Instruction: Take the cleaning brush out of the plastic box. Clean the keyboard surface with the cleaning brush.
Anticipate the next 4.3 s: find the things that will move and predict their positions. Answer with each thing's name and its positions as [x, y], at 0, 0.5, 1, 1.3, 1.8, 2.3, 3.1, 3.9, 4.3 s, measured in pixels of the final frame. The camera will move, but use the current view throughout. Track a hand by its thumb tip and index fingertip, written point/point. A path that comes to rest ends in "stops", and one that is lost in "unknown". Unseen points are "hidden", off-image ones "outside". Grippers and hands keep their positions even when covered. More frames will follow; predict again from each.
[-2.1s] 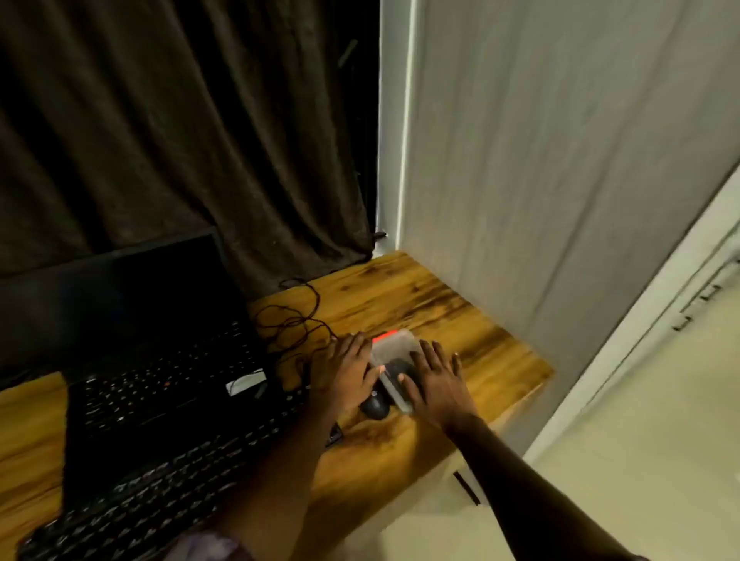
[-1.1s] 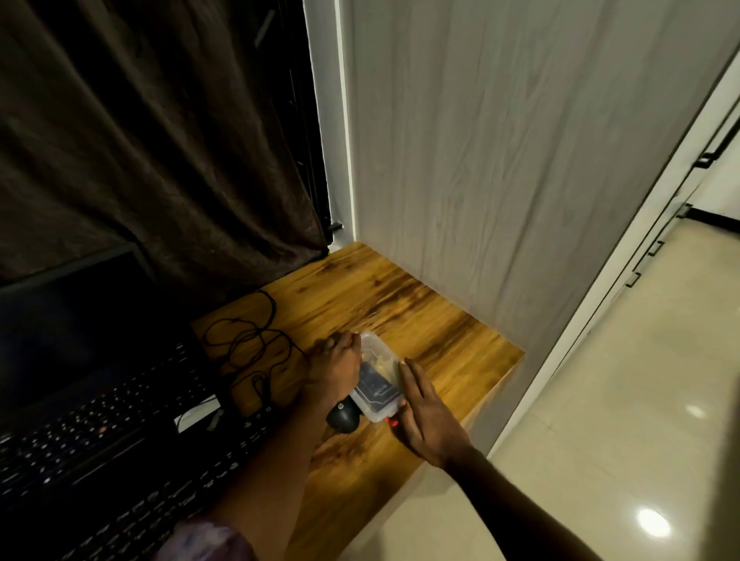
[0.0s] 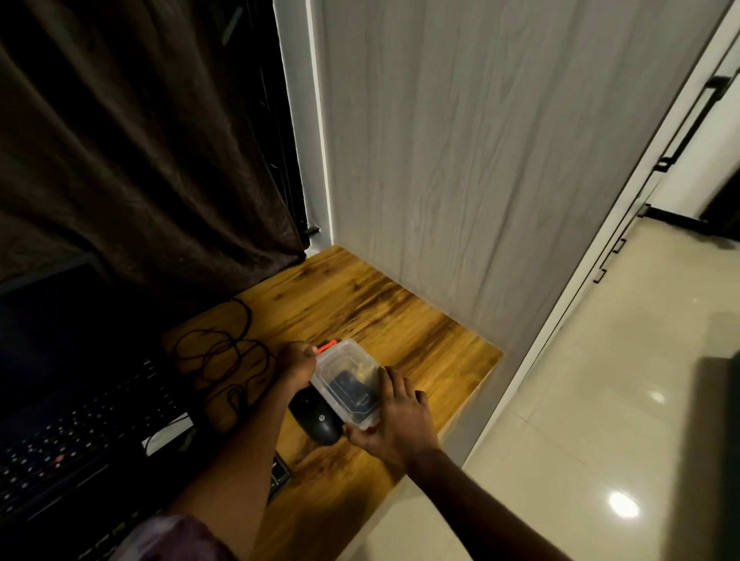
clear plastic lid: [350, 379] [350, 368] [394, 336] [395, 348] [389, 349] stops
black cleaning brush: [351, 392] [351, 392] [359, 396] [360, 396] [358, 397] [333, 361] [121, 530] outside outside
left hand: [310, 352]/[313, 364] [300, 335]/[305, 346] [346, 382]/[354, 368] [351, 408]/[356, 370] [349, 414]/[354, 375] [338, 386]/[329, 335] [114, 545]/[103, 505] outside outside
right hand: [345, 424]/[383, 365] [350, 402]/[377, 353] [426, 329]/[403, 345] [435, 334]/[413, 357] [439, 338]/[439, 349] [341, 359]/[337, 353] [117, 532]/[104, 532] outside outside

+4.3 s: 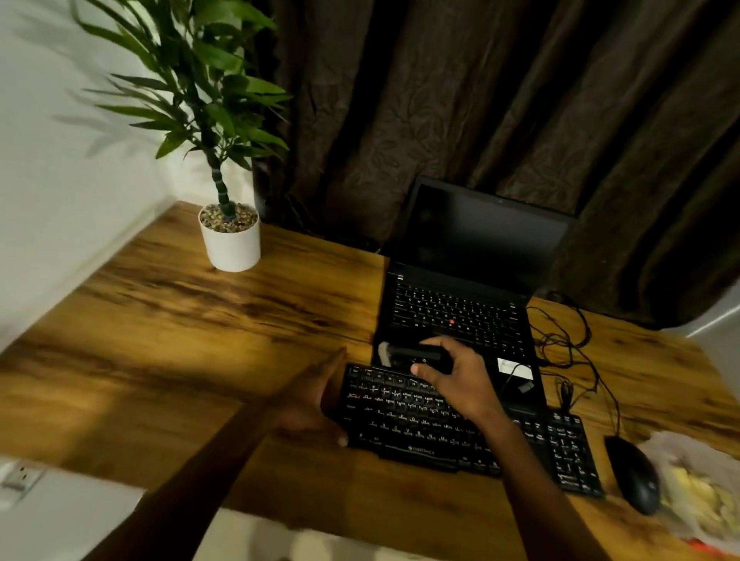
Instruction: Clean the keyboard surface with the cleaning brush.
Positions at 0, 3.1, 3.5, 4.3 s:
black cleaning brush: [414, 355] [381, 351] [359, 344] [378, 351]
right hand: [415, 369]/[419, 347] [385, 354]/[384, 329] [365, 346]/[361, 324] [382, 352]/[379, 326]

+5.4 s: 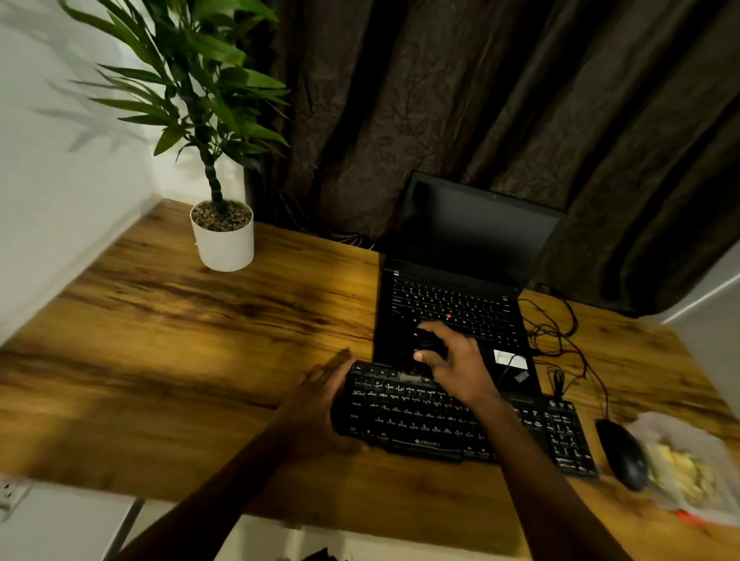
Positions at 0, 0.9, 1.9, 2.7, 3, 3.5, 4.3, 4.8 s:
black cleaning brush: [421, 353] [452, 358] [447, 356] [440, 357] [462, 360] [477, 364] [483, 365] [491, 373]
right hand: [418, 354]/[417, 327] [457, 363]/[455, 336] [448, 361]/[449, 332] [438, 360]/[435, 335] [467, 364]/[464, 339] [480, 367]/[478, 341] [484, 367]/[483, 343] [496, 371]/[494, 348]

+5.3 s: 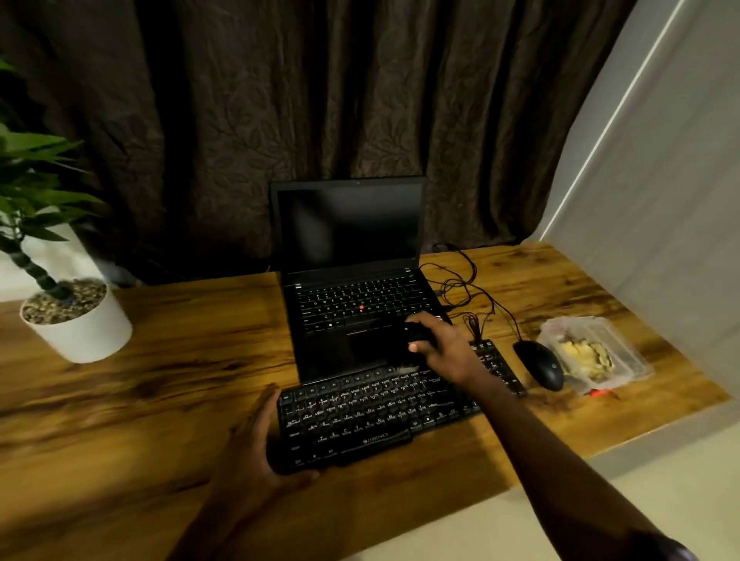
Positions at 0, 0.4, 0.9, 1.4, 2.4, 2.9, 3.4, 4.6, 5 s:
black cleaning brush: [410, 347] [417, 342] [416, 341] [414, 340] [385, 346] [392, 348] [405, 346] [370, 354] [380, 348]
left hand: [322, 476]/[278, 384] [317, 462]/[275, 386] [313, 455]/[274, 385] [302, 442]/[279, 395] [285, 461]/[283, 428] [309, 478]/[286, 427] [309, 474]/[289, 426] stops
right hand: [414, 346]/[406, 324] [420, 343]/[410, 320] [419, 342]/[411, 319] [417, 341]/[409, 319] [387, 347]/[376, 323] [393, 349]/[381, 327] [404, 345]/[394, 324] [367, 356]/[354, 332] [382, 349]/[370, 325]

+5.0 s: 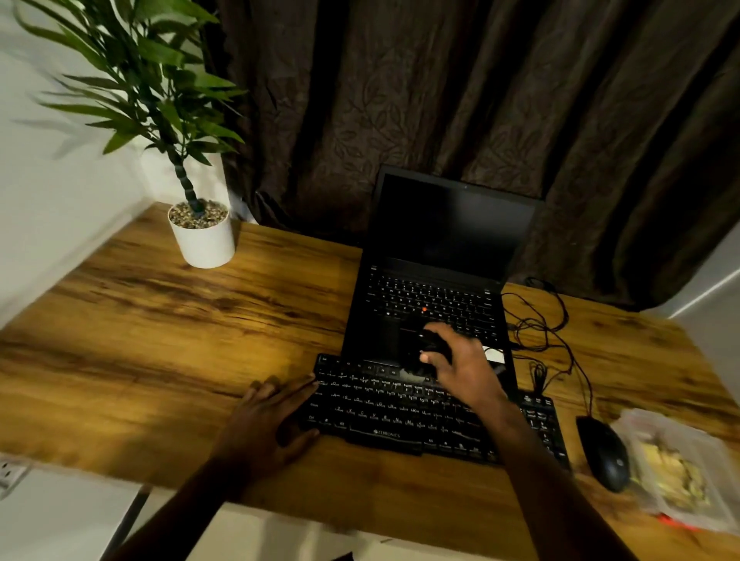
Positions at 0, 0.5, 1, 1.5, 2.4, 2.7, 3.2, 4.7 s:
black cleaning brush: [423, 353] [396, 348] [371, 342] [349, 338] [350, 341] [340, 347] [336, 351] [359, 353]
right hand: [426, 354]/[423, 327] [394, 349]/[393, 321] [368, 344]/[367, 316] [344, 337]/[345, 313] [347, 343]/[347, 318] [336, 347]/[338, 324] [332, 351]/[334, 323] [356, 356]/[354, 328]

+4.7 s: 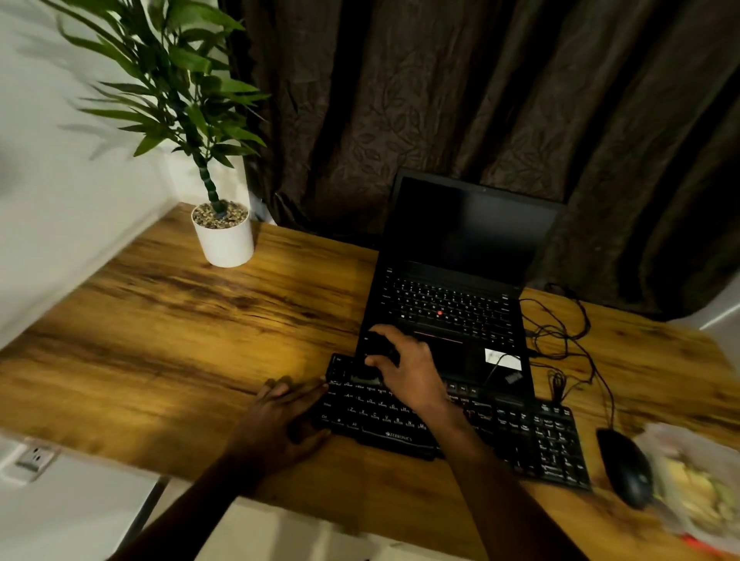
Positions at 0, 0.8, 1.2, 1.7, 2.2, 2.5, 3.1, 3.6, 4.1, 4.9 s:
black cleaning brush: [372, 355] [424, 366] [417, 364] [424, 368] [431, 368] [463, 376] [481, 381] [504, 386] [508, 390] [478, 391]
right hand: [370, 357]/[369, 329] [429, 370]/[428, 340] [421, 368]/[420, 338] [433, 371]/[429, 343] [438, 370]/[434, 345] [469, 379]/[466, 352] [487, 384]/[485, 356] [509, 388]/[506, 362] [515, 395]/[514, 366] [480, 393]/[479, 367]

